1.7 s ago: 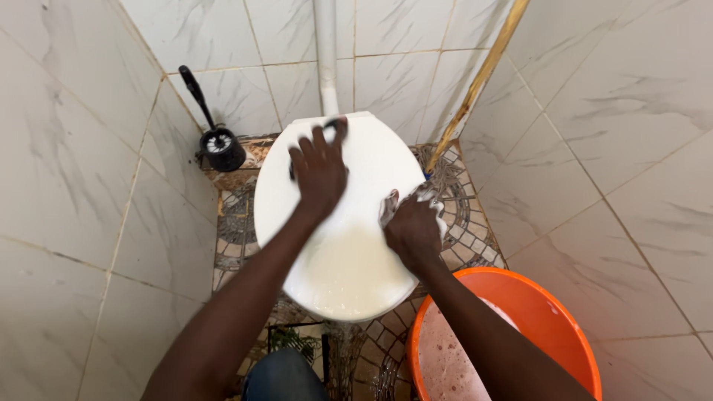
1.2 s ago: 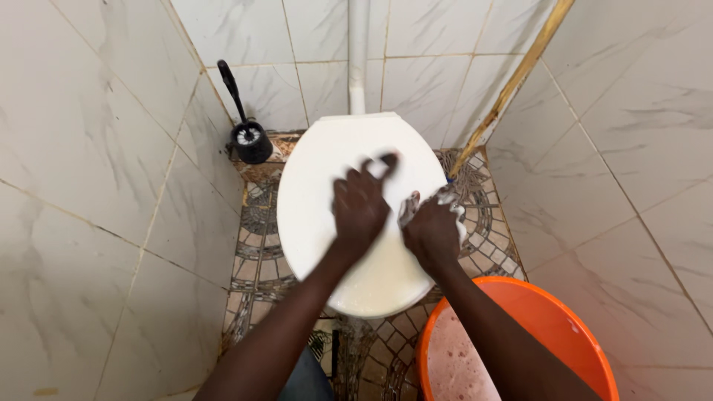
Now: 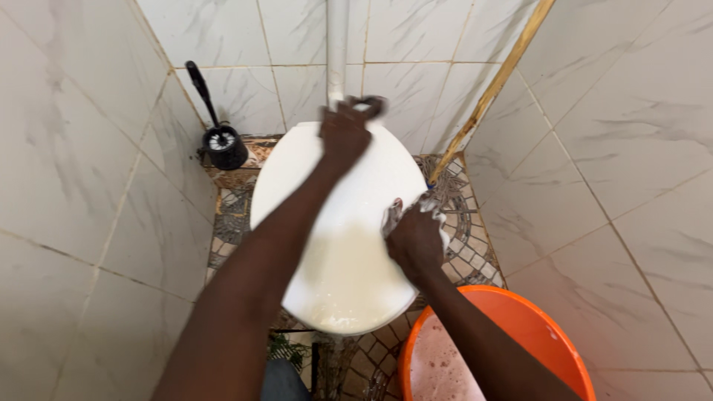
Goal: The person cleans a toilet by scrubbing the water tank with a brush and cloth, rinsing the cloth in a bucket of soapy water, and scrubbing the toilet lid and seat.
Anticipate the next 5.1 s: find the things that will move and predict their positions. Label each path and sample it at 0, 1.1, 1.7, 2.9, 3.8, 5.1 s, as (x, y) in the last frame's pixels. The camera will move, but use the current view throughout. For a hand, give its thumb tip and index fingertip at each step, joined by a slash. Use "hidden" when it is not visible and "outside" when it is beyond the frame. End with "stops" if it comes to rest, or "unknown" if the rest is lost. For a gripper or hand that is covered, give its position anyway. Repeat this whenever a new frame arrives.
black hand scrub brush: (361, 108) (358, 117) (246, 182) (300, 266) (262, 248) (399, 176)
soapy white cloth: (431, 216) (436, 218) (439, 211) (437, 209) (433, 228) (424, 192)
left hand: (356, 124)/(359, 101) (356, 125)/(372, 114) (254, 190)/(243, 167) (292, 285)/(299, 254) (282, 272)/(260, 234) (315, 256)/(303, 234)
right hand: (397, 223)/(418, 216) (401, 221)/(421, 219) (402, 216)/(419, 212) (404, 212)/(425, 206) (390, 227)/(429, 203) (389, 192)/(406, 155)

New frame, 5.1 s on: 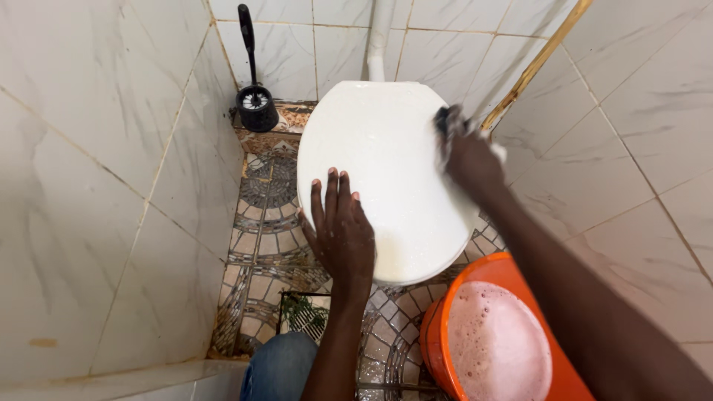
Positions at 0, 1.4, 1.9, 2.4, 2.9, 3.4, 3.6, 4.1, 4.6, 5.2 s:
black hand scrub brush: (446, 125) (487, 163) (498, 216) (473, 271) (464, 267) (418, 239) (432, 161) (435, 141) (410, 128) (339, 158)
soapy white cloth: (470, 143) (489, 189) (485, 247) (447, 308) (442, 297) (456, 251) (456, 177) (455, 158) (419, 149) (377, 164)
left hand: (355, 198)/(343, 177) (347, 193)/(344, 178) (356, 191)/(351, 178) (358, 195)/(353, 181) (354, 196)/(351, 183) (352, 203)/(352, 183) (364, 206)/(350, 182) (335, 205)/(320, 176) (336, 191)/(303, 176) (330, 195)/(306, 176)
right hand: (435, 140)/(454, 104) (476, 177)/(494, 151) (464, 263)/(487, 238) (456, 267)/(486, 243) (440, 274)/(473, 248) (429, 245)/(425, 204) (433, 184)/(440, 146) (428, 154)/(444, 119) (406, 144)/(409, 116) (351, 159)/(345, 128)

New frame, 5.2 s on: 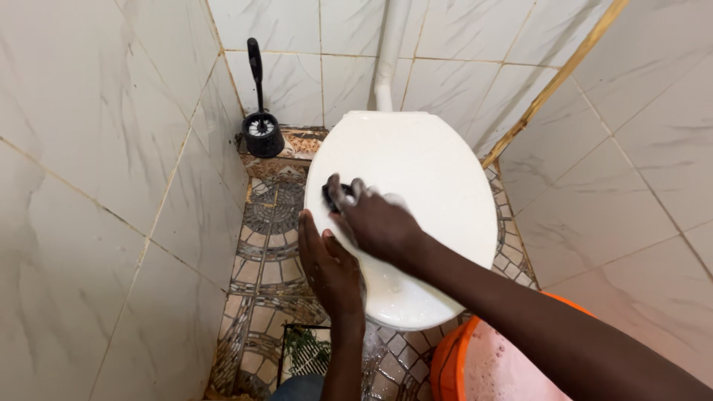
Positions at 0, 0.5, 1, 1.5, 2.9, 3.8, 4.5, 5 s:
black hand scrub brush: (338, 195) (316, 137) (389, 92) (349, 122) (397, 121) (334, 151) (433, 171) (397, 280)
soapy white cloth: (377, 202) (339, 147) (410, 104) (363, 145) (406, 146) (349, 173) (455, 184) (436, 285)
right hand: (350, 197)/(344, 165) (330, 143)/(324, 114) (382, 109)/(385, 82) (367, 137)/(371, 115) (405, 138)/(411, 111) (341, 163)/(363, 164) (423, 188)/(457, 172) (393, 284)/(421, 253)

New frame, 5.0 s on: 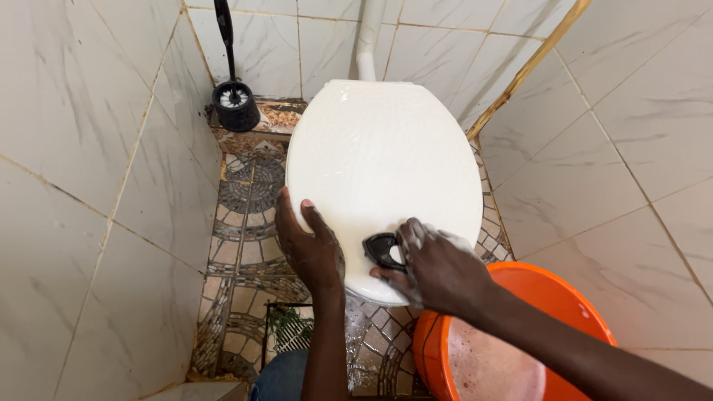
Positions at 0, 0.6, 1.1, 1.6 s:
black hand scrub brush: (384, 251) (326, 179) (361, 90) (361, 74)
soapy white cloth: (423, 254) (365, 181) (370, 116) (377, 95)
right hand: (380, 255)/(407, 223) (329, 179)/(360, 161) (358, 100)/(389, 81) (353, 95)/(382, 78)

